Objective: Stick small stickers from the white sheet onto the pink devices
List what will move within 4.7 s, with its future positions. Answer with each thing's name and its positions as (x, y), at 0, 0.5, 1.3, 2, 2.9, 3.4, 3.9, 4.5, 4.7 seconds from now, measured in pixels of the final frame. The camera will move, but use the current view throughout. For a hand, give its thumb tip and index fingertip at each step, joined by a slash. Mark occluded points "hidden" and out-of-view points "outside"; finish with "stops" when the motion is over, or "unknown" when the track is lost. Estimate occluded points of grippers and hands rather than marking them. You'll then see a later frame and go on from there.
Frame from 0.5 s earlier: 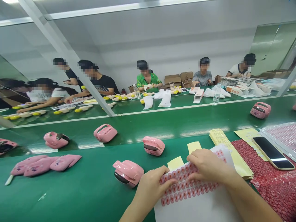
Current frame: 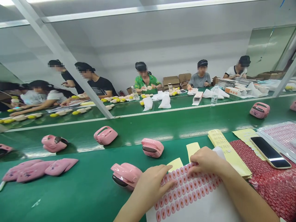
white sheet of pink stickers: (194, 199) (194, 197) (192, 196) (190, 198) (188, 191) (190, 190) (190, 190) (195, 181) (187, 185)
left hand: (175, 181)/(175, 173) (181, 172)/(174, 178) (186, 163)/(184, 172) (192, 168)/(191, 170) (177, 171)/(177, 170) (170, 172)/(167, 171) (162, 168)/(157, 171) (165, 158)/(164, 166) (163, 162)/(164, 160)
right hand: (185, 176)/(197, 168) (196, 172)/(199, 159) (196, 164)/(197, 163) (195, 161)/(202, 167) (202, 152)/(203, 157) (204, 148)/(207, 153) (205, 147)/(209, 151) (204, 146)/(205, 148) (199, 154)/(196, 148)

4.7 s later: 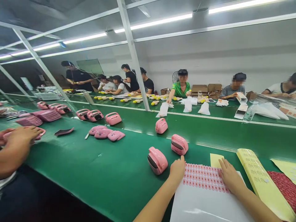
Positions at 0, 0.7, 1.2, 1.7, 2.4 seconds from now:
white sheet of pink stickers: (206, 196) (211, 208) stops
pink device with handle: (179, 145) (179, 145) (179, 145) (178, 146) (191, 166)
left hand: (183, 163)/(184, 161) (211, 188)/(206, 170) (193, 182)/(187, 166) (195, 190)/(201, 178) (176, 161)/(186, 157)
right hand: (221, 170)/(218, 162) (209, 179)/(208, 167) (216, 177)/(223, 167) (180, 147)/(181, 140) (222, 170)/(217, 166)

